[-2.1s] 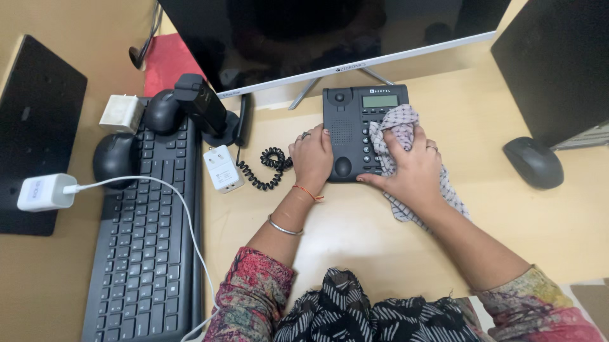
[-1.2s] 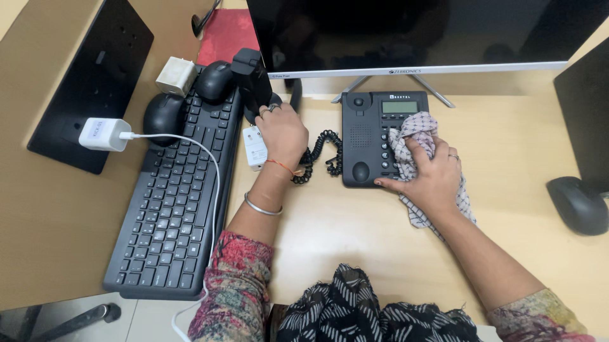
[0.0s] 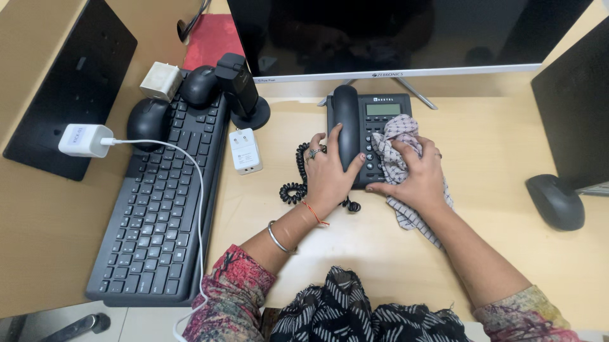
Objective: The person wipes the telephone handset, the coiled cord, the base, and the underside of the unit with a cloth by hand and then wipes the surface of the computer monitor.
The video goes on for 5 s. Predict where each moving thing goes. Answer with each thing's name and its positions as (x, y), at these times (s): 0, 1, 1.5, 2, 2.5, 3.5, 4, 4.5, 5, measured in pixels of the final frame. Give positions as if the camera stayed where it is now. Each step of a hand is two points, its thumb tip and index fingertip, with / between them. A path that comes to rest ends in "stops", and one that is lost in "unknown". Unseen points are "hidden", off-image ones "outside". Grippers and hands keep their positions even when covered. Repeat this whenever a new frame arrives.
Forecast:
black telephone handset: (346, 128) (280, 127) (276, 127) (274, 130) (273, 139) stops
black telephone base with keypad: (373, 141) (310, 141) (306, 143) stops
white checked cloth: (404, 163) (337, 166) (336, 165) (337, 167) (476, 178) (435, 140) (376, 166) (405, 167) (379, 177)
black wireless mouse: (555, 201) (555, 201) (555, 201) (555, 201) (555, 201) (387, 137) (362, 120) (382, 148) (384, 148)
left hand: (360, 158)/(336, 124) (298, 151)/(270, 126) (295, 148)/(267, 127) (297, 148)/(271, 119) (377, 163)/(372, 124) (396, 146)/(377, 111) (353, 121)/(373, 110) (377, 135)/(389, 136) (373, 132)/(394, 121)
right hand: (370, 190)/(394, 144) (312, 196)/(323, 151) (311, 196)/(319, 152) (315, 197)/(320, 152) (469, 158)/(502, 148) (438, 125)/(458, 108) (360, 167)/(374, 135) (403, 132)/(414, 120) (379, 163)/(368, 145)

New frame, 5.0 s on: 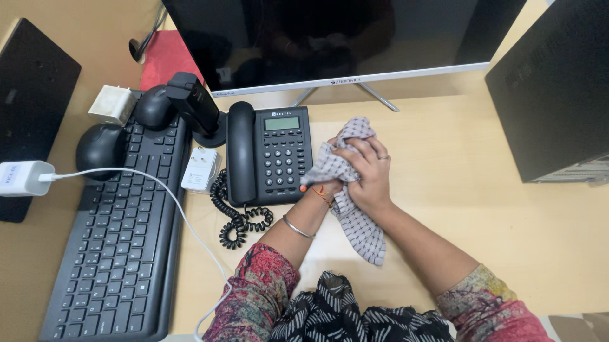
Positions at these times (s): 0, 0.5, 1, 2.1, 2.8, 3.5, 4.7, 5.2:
white checked cloth: (350, 182) (370, 175) (357, 185) (364, 178) (385, 180) (365, 186) (379, 181) (377, 184)
black wireless mouse: (354, 153) (356, 153) (348, 143) (343, 136) (370, 156) (347, 135) (355, 144) (355, 144)
left hand: (342, 138)/(361, 127) (344, 142)/(362, 124) (344, 137)/(342, 118) (319, 129)/(338, 112) (365, 138)/(378, 132) (332, 131)/(342, 116) (351, 138)/(344, 115) (338, 127)/(348, 116)
right hand: (349, 169)/(337, 152) (383, 154)/(375, 121) (354, 152)/(354, 137) (343, 170)/(344, 157) (386, 127)/(389, 121) (351, 162)/(344, 152) (370, 139)/(373, 129) (362, 144)/(370, 134)

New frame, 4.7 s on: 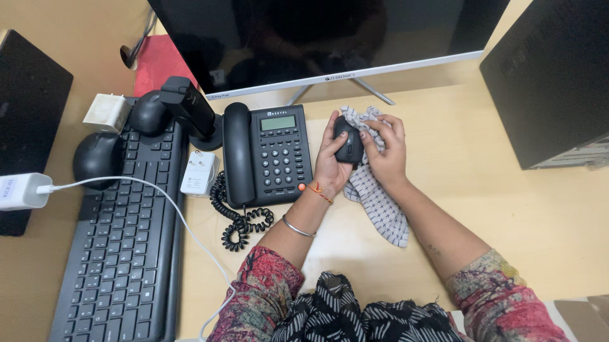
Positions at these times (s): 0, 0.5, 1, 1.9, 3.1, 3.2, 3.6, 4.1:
white checked cloth: (374, 176) (372, 179) (355, 175) (361, 168) (338, 162) stops
black wireless mouse: (348, 140) (348, 140) (344, 133) (344, 150) (292, 111) (257, 109) (141, 154) (146, 169)
left hand: (344, 134)/(336, 111) (330, 124)/(340, 112) (316, 127)/(335, 111) (336, 129)/(347, 119) (309, 122)/(274, 94) (276, 118)/(239, 95) (156, 166)/(120, 147) (206, 102)/(160, 72)
right hand: (363, 134)/(365, 123) (356, 139)/(363, 128) (332, 169)/(329, 159) (349, 135)/(351, 120) (345, 119)/(331, 127) (342, 120)/(329, 128) (341, 119)/(331, 127) (344, 117)/(329, 120)

